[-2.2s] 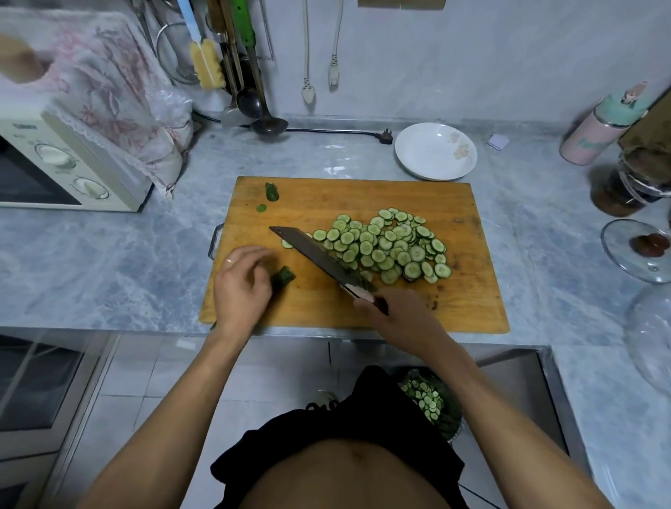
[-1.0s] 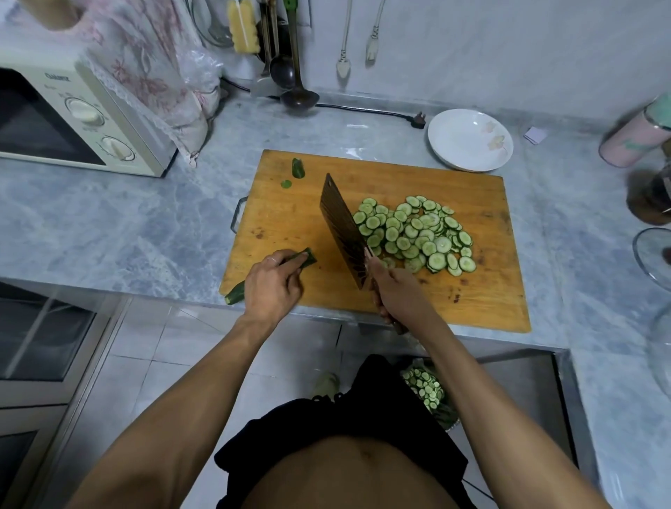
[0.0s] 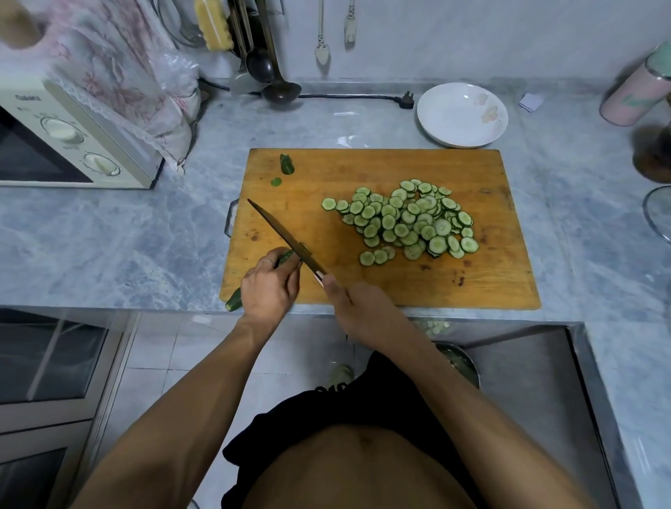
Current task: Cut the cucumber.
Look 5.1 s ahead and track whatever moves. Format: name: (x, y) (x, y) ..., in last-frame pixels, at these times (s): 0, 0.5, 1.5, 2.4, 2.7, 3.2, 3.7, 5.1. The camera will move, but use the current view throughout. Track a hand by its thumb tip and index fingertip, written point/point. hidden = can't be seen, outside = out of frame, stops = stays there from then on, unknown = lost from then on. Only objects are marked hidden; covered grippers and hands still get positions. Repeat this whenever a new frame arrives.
right hand: (325, 273)/(342, 321) (323, 264)/(341, 311) (324, 265)/(343, 310) (314, 258)/(330, 299) (323, 252)/(337, 297) (323, 264)/(346, 312) stops

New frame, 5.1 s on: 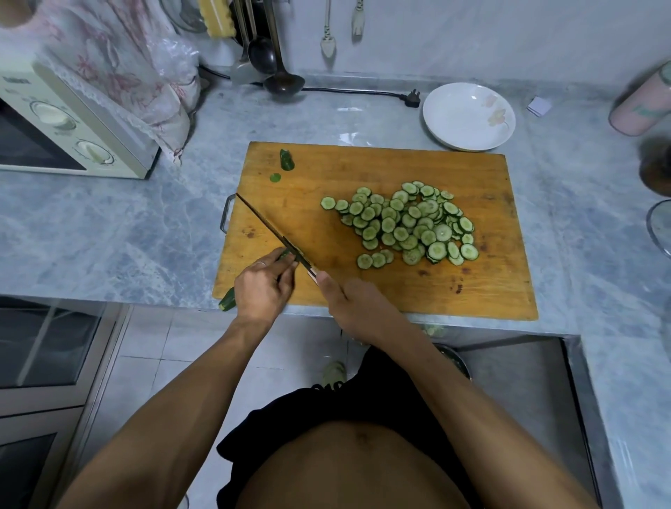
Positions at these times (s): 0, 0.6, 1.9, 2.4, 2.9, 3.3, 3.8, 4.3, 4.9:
right hand: (319, 270)/(339, 315) (305, 263)/(321, 307) (311, 266)/(331, 313) (311, 259)/(325, 304) (320, 273)/(341, 320) (319, 268)/(341, 313) (311, 263)/(327, 307) (320, 276)/(344, 322) (306, 266)/(328, 313)

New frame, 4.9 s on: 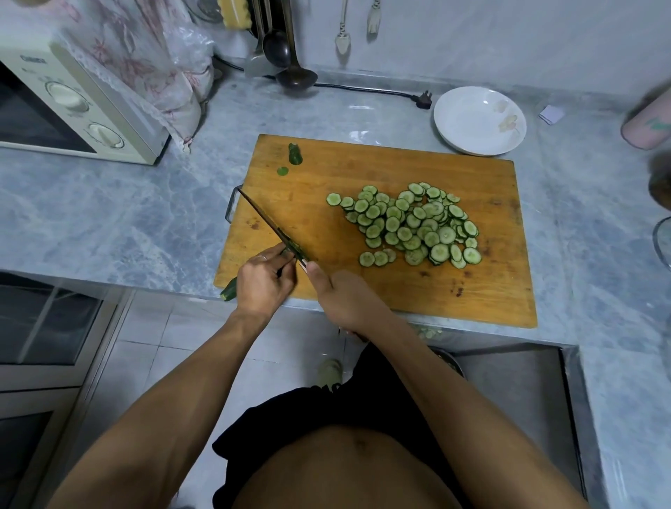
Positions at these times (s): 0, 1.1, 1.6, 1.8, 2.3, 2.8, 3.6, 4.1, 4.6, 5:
kitchen knife: (280, 234) (281, 237) (280, 238) (277, 235) (283, 229) (328, 226) (365, 242) (369, 246) (359, 236) (380, 242)
left hand: (286, 264)/(292, 262) (288, 260)/(292, 259) (286, 259)/(290, 262) (284, 259)/(288, 261) (287, 265)/(291, 256) (290, 242)/(296, 230) (363, 207)/(361, 201) (350, 215)/(364, 205) (372, 237)/(394, 245) (355, 222)/(380, 208)
right hand: (308, 259)/(327, 308) (314, 264)/(335, 314) (311, 262)/(335, 311) (310, 260)/(331, 305) (310, 251)/(323, 297) (366, 264)/(392, 286) (389, 270)/(410, 268) (391, 272)/(407, 261) (395, 267)/(414, 260) (401, 273)/(422, 279)

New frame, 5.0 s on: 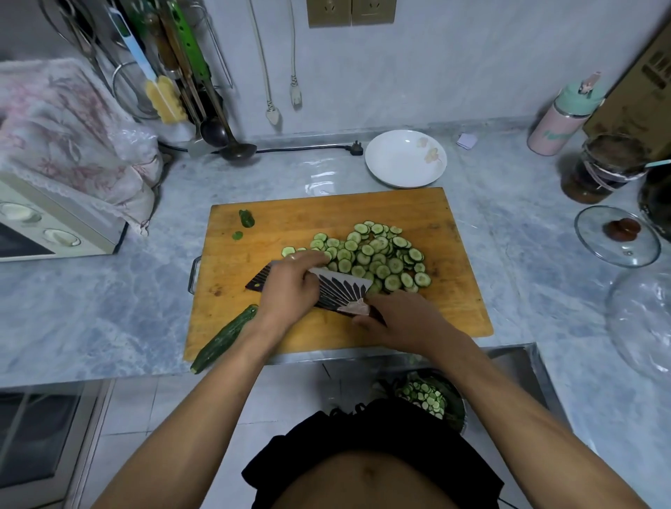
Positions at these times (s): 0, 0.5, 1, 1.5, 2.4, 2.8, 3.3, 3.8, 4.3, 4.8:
kitchen knife: (328, 289) (278, 281) (234, 314) (231, 306) (262, 291) (251, 301) (252, 295) (252, 292) (262, 294) (253, 299)
long green cucumber: (223, 339) (227, 340) (221, 343) (221, 341) (234, 329) (239, 327) stops
left hand: (303, 274)/(324, 257) (256, 317)/(255, 304) (250, 321)/(249, 317) (250, 317)/(250, 313) (260, 318)/(259, 307) (265, 317)/(265, 309) stops
right hand: (351, 313)/(374, 314) (307, 307)/(336, 334) (271, 340)/(303, 367) (265, 329)/(291, 366) (294, 314)/(318, 346) (287, 328)/(312, 359) (285, 320)/(307, 356) (285, 316)/(302, 349) (294, 316)/(315, 355) (286, 323)/(309, 359)

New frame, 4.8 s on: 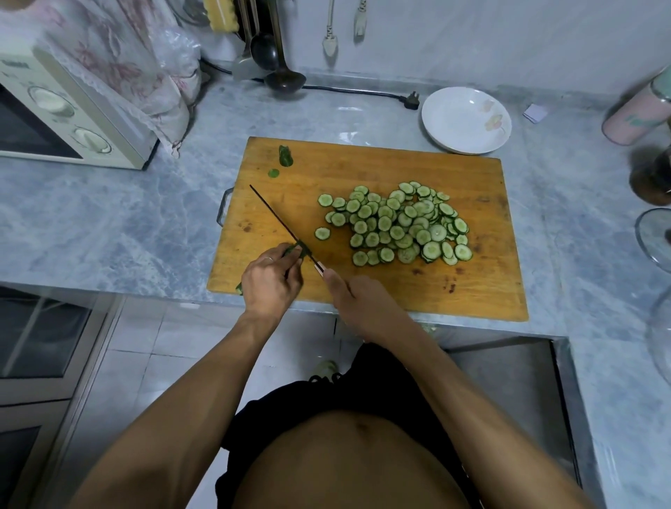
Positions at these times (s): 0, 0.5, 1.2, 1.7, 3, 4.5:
right hand: (325, 268)/(343, 309) (317, 256)/(334, 295) (325, 259)/(345, 300) (328, 256)/(340, 303) (313, 254)/(335, 296) (311, 257)/(331, 301)

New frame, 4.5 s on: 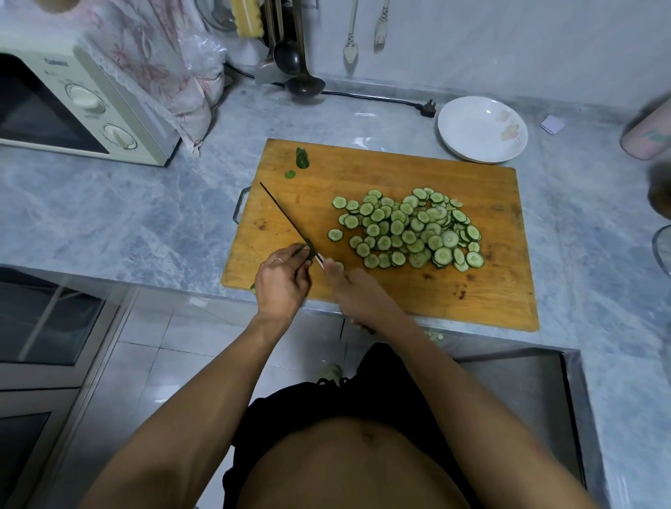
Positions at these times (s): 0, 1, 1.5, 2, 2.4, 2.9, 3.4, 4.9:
kitchen knife: (299, 232) (305, 234) (304, 235) (303, 233) (345, 224) (305, 239) (305, 240) (302, 244)
right hand: (325, 256)/(342, 300) (338, 258)/(346, 311) (335, 259)/(349, 314) (328, 260)/(337, 308) (365, 239)/(371, 291) (336, 267)/(354, 318) (334, 267)/(355, 316) (334, 272)/(356, 318)

